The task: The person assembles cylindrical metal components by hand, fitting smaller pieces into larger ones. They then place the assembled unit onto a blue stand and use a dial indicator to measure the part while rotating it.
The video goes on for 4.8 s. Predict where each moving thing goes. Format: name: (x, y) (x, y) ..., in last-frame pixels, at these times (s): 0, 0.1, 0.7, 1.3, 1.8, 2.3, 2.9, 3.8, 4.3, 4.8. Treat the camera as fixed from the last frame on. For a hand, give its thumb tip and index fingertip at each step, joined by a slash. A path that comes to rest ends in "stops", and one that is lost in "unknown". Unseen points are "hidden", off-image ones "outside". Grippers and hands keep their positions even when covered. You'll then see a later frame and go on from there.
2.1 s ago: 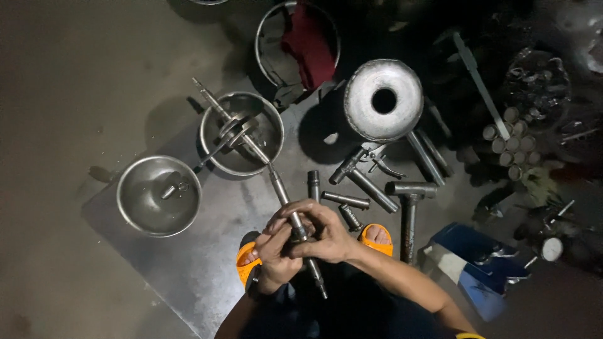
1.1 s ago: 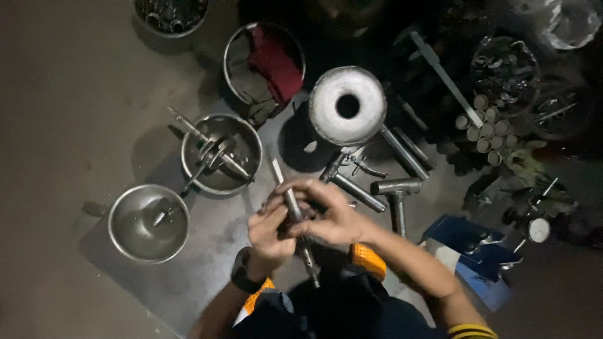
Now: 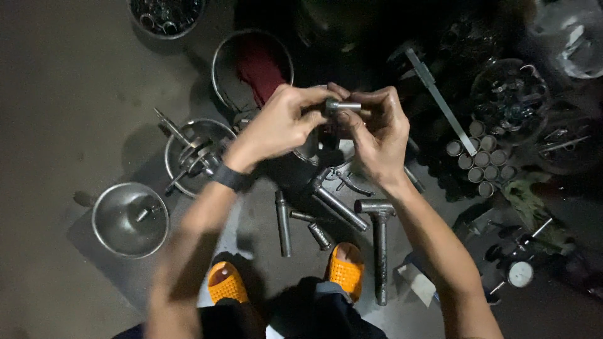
steel crankshaft with connecting rod: (325, 132) (326, 135) (336, 130) (333, 130) (333, 129) (326, 131) (321, 131) (340, 125) (339, 118) (342, 120)
short steel piston pin: (345, 106) (344, 103) (340, 99) (344, 98) (344, 98) (320, 100) (322, 79) (356, 89) (354, 84) (363, 85)
left hand: (330, 118)/(346, 99) (336, 115)/(338, 94) (336, 111)/(322, 101) (336, 109)/(326, 100) (335, 111)/(321, 98) (332, 103)/(340, 100) (324, 91)/(332, 99) (349, 98)/(340, 86) (351, 93)/(346, 89) (348, 97)/(341, 83)
right hand: (340, 110)/(355, 95) (346, 111)/(358, 93) (351, 103)/(355, 93) (355, 102)/(358, 88) (355, 102)/(358, 87) (352, 133)/(353, 116) (341, 104)/(343, 82) (352, 92)/(361, 79) (360, 87)/(362, 77) (371, 87)/(377, 74)

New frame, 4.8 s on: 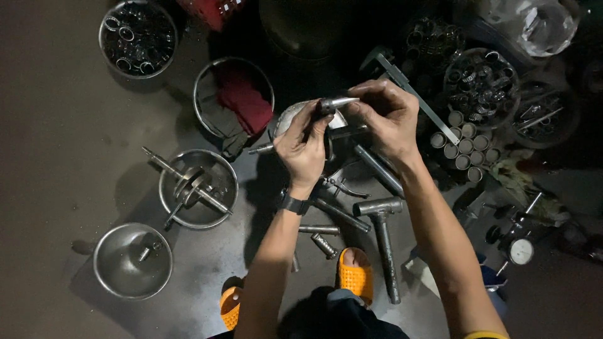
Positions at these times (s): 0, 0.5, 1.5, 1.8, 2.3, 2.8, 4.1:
steel crankshaft with connecting rod: (327, 137) (328, 137) (319, 140) (322, 140) (321, 151) stops
short steel piston pin: (341, 102) (336, 105) (330, 112) (331, 113) (330, 134) (324, 114) (325, 110)
left hand: (329, 115)/(320, 103) (329, 115)/(321, 107) (320, 119)/(313, 110) (322, 120)/(315, 108) (337, 146)/(328, 115) (343, 139)/(333, 126) (323, 119)/(327, 130)
right hand: (349, 102)/(352, 90) (351, 104)/(352, 95) (343, 115)/(344, 101) (344, 119)/(346, 105) (339, 159)/(327, 89) (330, 141)/(316, 96) (330, 128)/(344, 104)

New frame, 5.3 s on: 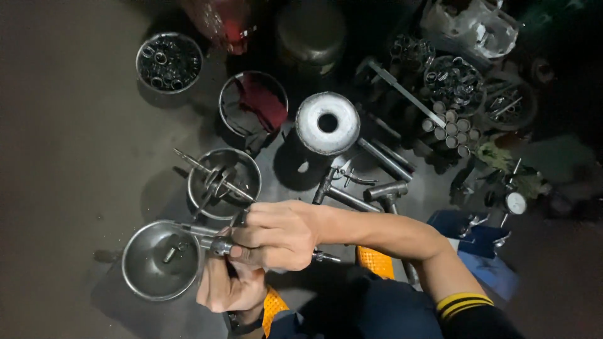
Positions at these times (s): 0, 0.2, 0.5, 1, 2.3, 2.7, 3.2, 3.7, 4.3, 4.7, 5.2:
steel crankshaft with connecting rod: (253, 242) (250, 243) (255, 245) (270, 237) (333, 129) (343, 114) (337, 115) (328, 119) stops
short steel piston pin: (215, 245) (210, 245) (217, 244) (261, 231) (337, 107) (350, 90) (360, 92) (404, 117) hidden hidden hidden
left hand: (231, 241)/(230, 226) (228, 246)/(225, 230) (230, 247)/(233, 234) (258, 234)/(267, 231) (327, 112)/(336, 96) (340, 94)/(350, 81) (343, 101)/(342, 95) (345, 102)/(327, 85) (276, 222)/(274, 226) (168, 272)/(155, 269) (262, 287)/(261, 282)
right hand: (237, 255)/(241, 251) (231, 255)/(236, 252) (236, 257)/(241, 256) (268, 275)/(226, 214) (343, 99)/(346, 97) (360, 84)/(358, 84) (352, 97)/(356, 83) (400, 115)/(399, 115) (308, 210)/(302, 201) (334, 217)/(332, 216) (384, 100)/(387, 98)

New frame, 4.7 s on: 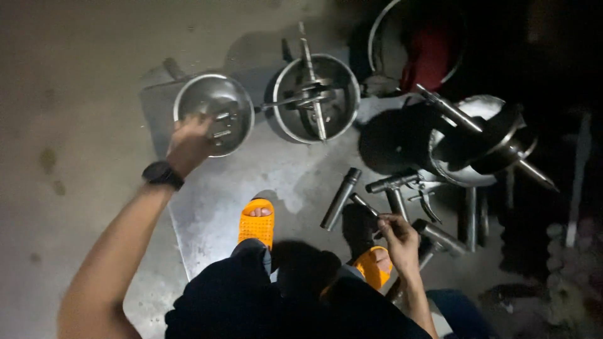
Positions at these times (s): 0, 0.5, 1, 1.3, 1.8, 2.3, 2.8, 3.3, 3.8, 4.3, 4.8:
blue roller stand: (457, 311) (457, 311) (457, 311) (457, 311) (457, 311) (457, 311) (457, 311) (446, 335) outside outside outside
white scraper blade: (433, 319) (433, 319) (433, 319) (433, 319) (433, 319) (433, 319) (433, 319) (445, 318) outside (407, 336) (418, 298)
large steel T-shaped hammer: (429, 250) (429, 250) (429, 250) (429, 250) (429, 250) (414, 255) (414, 236) (410, 232) stops
small dark shim block: hidden hidden hidden (476, 229) outside outside outside outside stops
left hand: (215, 129)/(208, 119) (274, 212)/(277, 206) (244, 209)/(249, 207) (266, 209)/(271, 207) (392, 309)/(410, 312) (382, 278)/(402, 280) (386, 265)/(396, 264) (448, 322)/(466, 311) outside outside/(410, 329) (399, 296)/(443, 300)
right hand: (382, 221)/(381, 217) (586, 188)/(594, 189) (567, 94)/(600, 78) (466, 215)/(481, 214) outside outside outside outside outside outside outside

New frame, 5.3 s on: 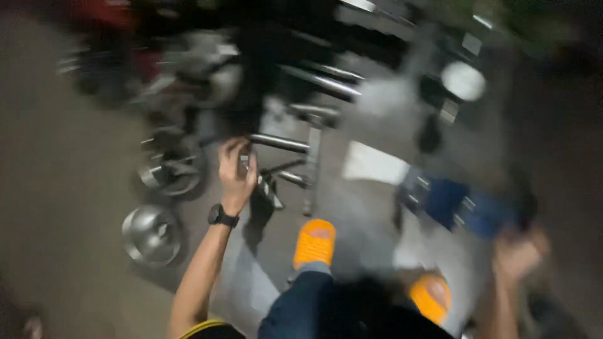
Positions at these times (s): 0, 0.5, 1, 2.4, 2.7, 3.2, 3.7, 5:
steel crankshaft with connecting rod: (193, 66) (193, 66) (176, 68) (462, 202) (459, 200) (451, 198) (442, 195) (434, 194)
blue roller stand: (462, 207) (466, 194) (469, 196) (476, 200) (474, 200) (470, 200) (471, 201) (479, 200)
left hand: (251, 155)/(247, 143) (205, 94)/(171, 89) (140, 39)/(140, 33) (469, 203)/(481, 199) (470, 210)/(480, 202) (437, 250)/(452, 247) (425, 247)/(442, 246) (383, 249)/(377, 244)
right hand: (509, 226)/(526, 224) (516, 217)/(531, 219) (530, 226)/(539, 226) (437, 207)/(451, 180) (433, 204)/(443, 177) (431, 196)/(445, 167) (424, 195)/(443, 168) (490, 207)/(482, 224)

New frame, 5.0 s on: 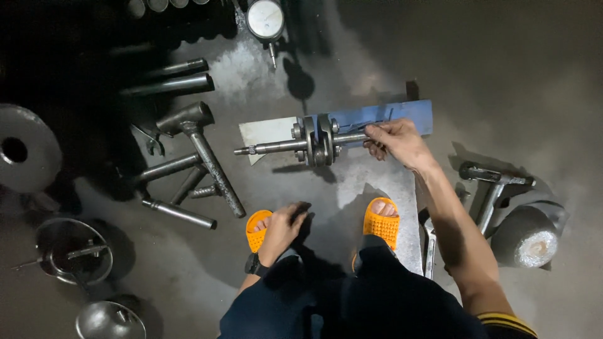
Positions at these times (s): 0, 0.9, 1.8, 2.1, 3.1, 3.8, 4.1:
right hand: (367, 127)/(370, 145) (357, 141)/(354, 120) (328, 141)/(332, 124) (363, 104)/(364, 122) (363, 133)/(367, 141) (356, 143)/(361, 136) (359, 135)/(362, 133)

